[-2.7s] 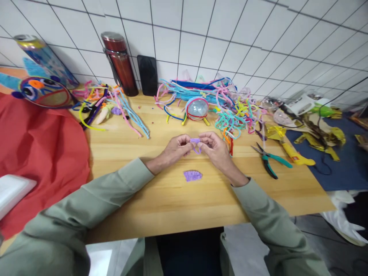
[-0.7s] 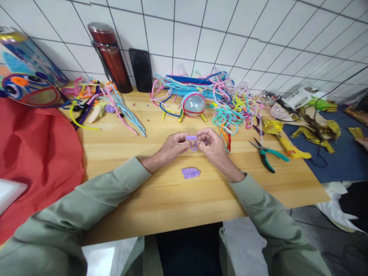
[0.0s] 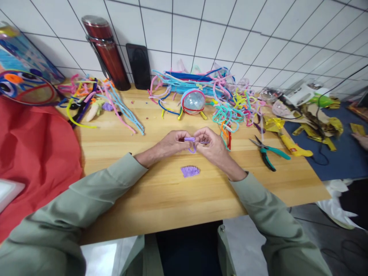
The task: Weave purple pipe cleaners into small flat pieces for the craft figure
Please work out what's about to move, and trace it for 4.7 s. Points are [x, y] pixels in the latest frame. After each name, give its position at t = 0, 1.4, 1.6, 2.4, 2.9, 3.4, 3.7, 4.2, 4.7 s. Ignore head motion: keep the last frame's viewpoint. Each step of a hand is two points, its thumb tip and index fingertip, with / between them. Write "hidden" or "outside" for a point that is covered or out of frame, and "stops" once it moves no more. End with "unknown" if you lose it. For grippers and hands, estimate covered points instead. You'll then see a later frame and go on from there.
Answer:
left hand: [195, 145]/[191, 145] [200, 145]/[194, 146] [201, 143]/[195, 145] [199, 137]/[193, 140] [201, 138]/[193, 140] [201, 137]/[191, 138] [202, 138]/[192, 139] stops
right hand: [196, 144]/[196, 138] [199, 143]/[201, 139] [199, 140]/[201, 139] [199, 138]/[195, 135] [200, 137]/[195, 137] [202, 136]/[196, 137] [202, 136]/[196, 138] [201, 139]/[196, 140] [200, 140]/[196, 140]

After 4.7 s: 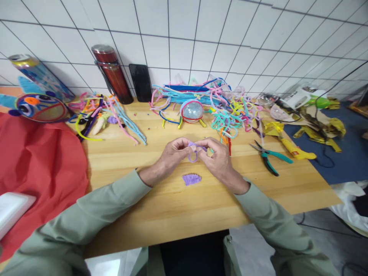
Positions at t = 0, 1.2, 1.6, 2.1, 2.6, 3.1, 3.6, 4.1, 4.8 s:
partly woven purple pipe cleaner: [192, 146] [192, 147] [194, 147] [193, 145] [188, 140] [181, 132] [181, 134] [190, 142] [194, 142]
left hand: [200, 148]/[191, 149] [201, 149]/[191, 148] [200, 149]/[194, 146] [197, 145]/[192, 147] [188, 137]/[183, 140] [182, 127]/[178, 130] [185, 129]/[180, 135] [195, 141]/[187, 146] [197, 149]/[190, 149]
right hand: [199, 148]/[195, 148] [198, 146]/[195, 149] [199, 145]/[197, 149] [198, 144]/[198, 146] [190, 156]/[191, 143] [189, 168]/[193, 167] [230, 153]/[204, 154] [194, 147]/[197, 150] [197, 146]/[204, 151]

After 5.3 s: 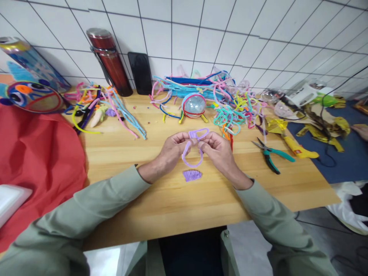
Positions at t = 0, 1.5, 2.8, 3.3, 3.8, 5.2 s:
left hand: [201, 141]/[191, 145] [195, 143]/[193, 146] [196, 148]/[193, 153] [197, 148]/[195, 152] [201, 147]/[196, 151] [194, 140]/[191, 141]
right hand: [195, 143]/[200, 143] [199, 145]/[195, 142] [199, 144]/[202, 144] [198, 141]/[204, 141] [199, 140]/[205, 140] [202, 142]/[209, 155]

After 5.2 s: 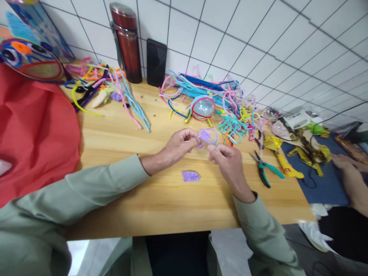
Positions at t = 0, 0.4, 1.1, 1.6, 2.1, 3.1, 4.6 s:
partly woven purple pipe cleaner: [204, 136] [209, 144] [211, 144] [210, 146] [210, 145] [205, 142] [205, 143]
left hand: [201, 142]/[198, 143] [206, 149]/[201, 150] [208, 145]/[203, 149] [208, 147]/[204, 151] [205, 144]/[201, 151] [206, 139]/[197, 147] [207, 141]/[196, 150]
right hand: [209, 145]/[213, 159] [208, 145]/[209, 142] [207, 147]/[210, 144] [205, 148]/[207, 146] [206, 147]/[209, 144] [203, 149]/[205, 151] [205, 149]/[209, 155]

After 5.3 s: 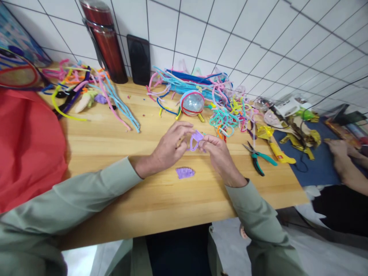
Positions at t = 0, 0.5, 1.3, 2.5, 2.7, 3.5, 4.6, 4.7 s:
partly woven purple pipe cleaner: [197, 138] [194, 138] [190, 138] [192, 140] [192, 139] [193, 142] [199, 143] [199, 143]
left hand: [188, 140]/[195, 137] [195, 139]/[188, 142] [196, 140]/[189, 143] [198, 139]/[193, 144] [201, 143]/[195, 144] [196, 145]/[195, 145] [198, 146]/[194, 149] [198, 146]/[194, 149]
right hand: [200, 144]/[202, 150] [203, 136]/[202, 143] [195, 143]/[193, 139] [199, 141]/[195, 139] [200, 141]/[196, 139] [198, 142]/[196, 141] [202, 138]/[201, 138] [202, 138]/[201, 138]

